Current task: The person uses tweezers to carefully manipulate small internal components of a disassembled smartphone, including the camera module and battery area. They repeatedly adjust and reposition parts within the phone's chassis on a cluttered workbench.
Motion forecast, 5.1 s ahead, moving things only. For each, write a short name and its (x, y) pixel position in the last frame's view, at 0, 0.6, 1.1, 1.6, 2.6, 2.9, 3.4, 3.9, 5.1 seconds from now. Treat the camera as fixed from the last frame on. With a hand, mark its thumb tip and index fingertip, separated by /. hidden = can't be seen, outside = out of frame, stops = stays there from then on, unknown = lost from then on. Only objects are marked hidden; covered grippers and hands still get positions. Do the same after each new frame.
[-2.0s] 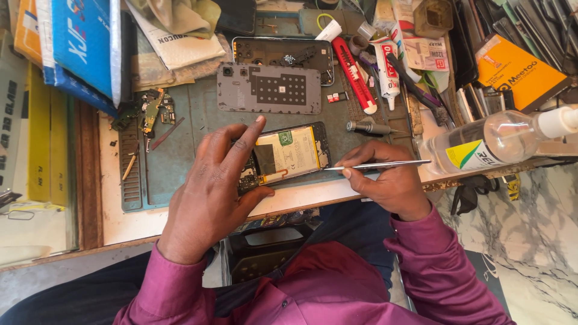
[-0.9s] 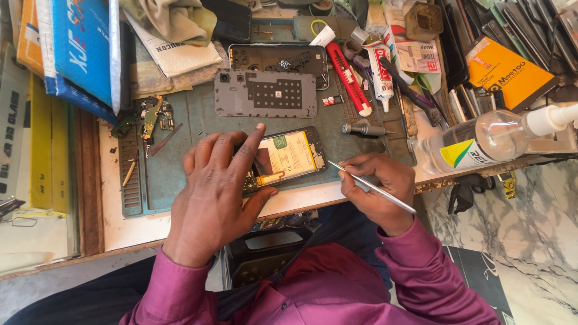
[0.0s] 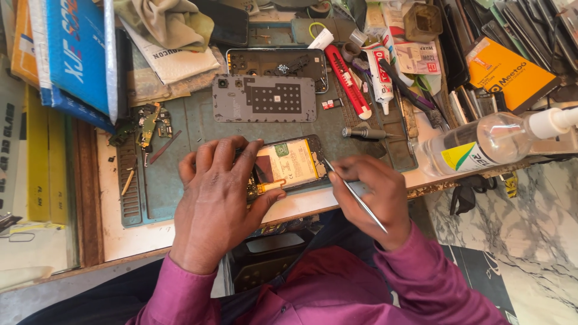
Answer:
metal tweezers: (356, 196) (360, 204) (352, 188) (350, 180) (364, 198) (361, 198) (357, 199) (361, 194) (361, 201)
right hand: (334, 174)/(343, 175) (337, 181)/(348, 183) (333, 170)/(341, 167) (327, 161)/(335, 160) (338, 183)/(350, 184) (337, 184)/(348, 178) (336, 181)/(346, 181) (341, 174)/(352, 177) (337, 186)/(346, 182)

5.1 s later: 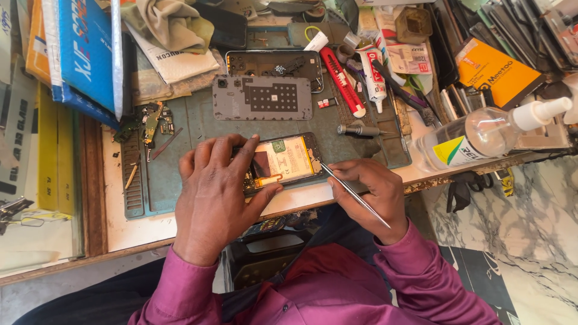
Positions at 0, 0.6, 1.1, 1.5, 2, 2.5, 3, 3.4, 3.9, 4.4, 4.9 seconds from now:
metal tweezers: (355, 195) (345, 195) (359, 192) (352, 195) (346, 195) (350, 194) (345, 182) (364, 182) (353, 186) (361, 183) (354, 242)
left hand: (279, 188)/(252, 136) (278, 192)/(255, 141) (277, 190)/(253, 141) (277, 190)/(254, 140) (279, 189)/(256, 139) (281, 189)/(257, 140) (281, 191)/(257, 140) (279, 190)/(254, 140) (278, 188)/(254, 138) (279, 190)/(254, 140) (308, 248)/(307, 234)
right hand: (332, 181)/(340, 176) (326, 177)/(335, 178) (335, 176)/(343, 175) (331, 179)/(342, 177) (328, 176)/(339, 176) (330, 175)/(340, 173) (326, 164)/(332, 161) (337, 165)/(343, 162) (331, 170)/(338, 166) (338, 165)/(344, 164) (327, 253)/(327, 238)

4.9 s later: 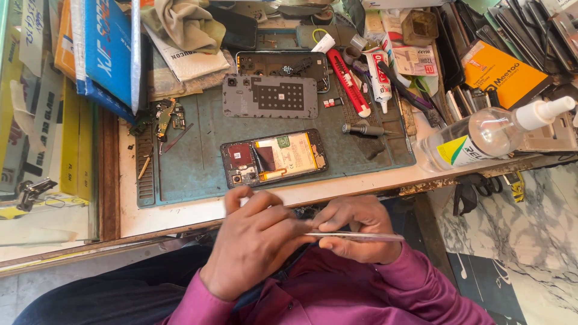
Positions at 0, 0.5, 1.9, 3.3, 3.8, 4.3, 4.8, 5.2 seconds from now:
metal tweezers: (354, 236) (382, 208) (392, 168) (371, 205) (372, 179) (372, 179) (369, 181) (372, 191)
left hand: (309, 239)/(309, 225) (295, 279)/(264, 268) (272, 182)/(255, 135) (315, 243)/(294, 236) (271, 186)/(242, 133) stops
right hand: (327, 245)/(328, 231) (353, 211)/(356, 200) (366, 177)/(365, 170) (349, 215)/(348, 207) (348, 182)/(352, 175) (351, 183)/(353, 177) (347, 185)/(348, 176) (347, 184)/(354, 180)

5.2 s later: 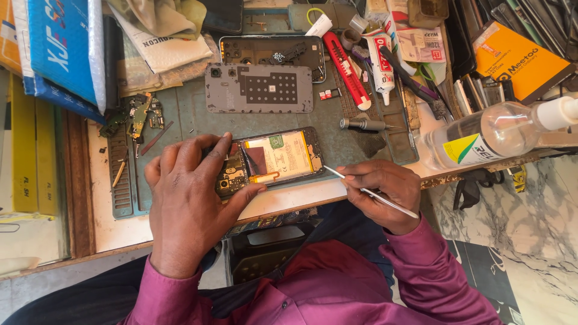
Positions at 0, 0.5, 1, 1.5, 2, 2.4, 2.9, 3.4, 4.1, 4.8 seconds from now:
metal tweezers: (371, 192) (378, 184) (359, 219) (375, 166) (354, 168) (346, 170) (343, 170) (346, 170) (348, 171) (346, 174)
left hand: (258, 191)/(226, 136) (257, 191)/(227, 139) (304, 233)/(296, 224) (298, 193)/(278, 167) (300, 180)/(271, 132) stops
right hand: (344, 184)/(352, 180) (351, 179)/(361, 175) (329, 231)/(335, 218) (348, 162)/(352, 150) (333, 156)/(338, 149) (329, 155)/(335, 151) (324, 157)/(329, 152) (323, 158)/(330, 153) (329, 158)/(336, 154) (324, 160)/(332, 156)

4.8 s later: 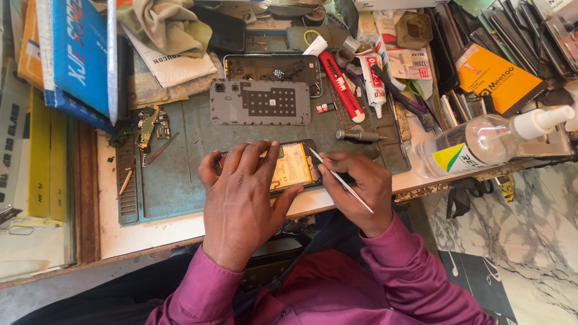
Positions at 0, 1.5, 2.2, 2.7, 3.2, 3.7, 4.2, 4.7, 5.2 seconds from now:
metal tweezers: (341, 181) (345, 178) (343, 180) (353, 179) (355, 190) (347, 191) (347, 188) (346, 188) (342, 187)
right hand: (321, 167)/(328, 163) (327, 163)/(337, 164) (327, 166)/(333, 163) (335, 164)/(342, 162) (330, 178)/(337, 173) (327, 174)/(335, 171) stops

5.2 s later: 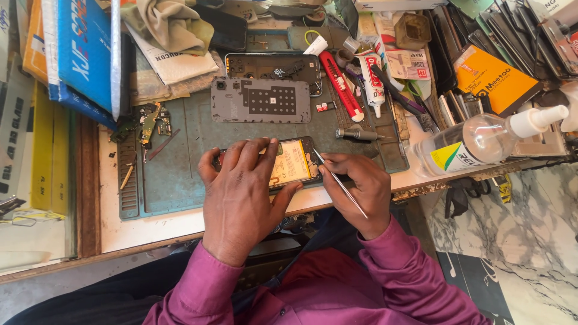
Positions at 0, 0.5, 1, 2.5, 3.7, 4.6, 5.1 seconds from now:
metal tweezers: (340, 183) (348, 184) (342, 185) (349, 193) (359, 213) (356, 184) (347, 184)
left hand: (298, 185)/(271, 140) (299, 185)/(271, 140) (298, 185)/(271, 141) (298, 187)/(270, 141) (293, 227)/(295, 219) (291, 199)/(279, 176) (305, 207)/(291, 166)
right hand: (324, 169)/(331, 165) (328, 171)/(334, 167) (325, 171)/(332, 165) (327, 180)/(336, 177) (343, 225)/(346, 214) (330, 181)/(332, 170) (326, 174)/(329, 170)

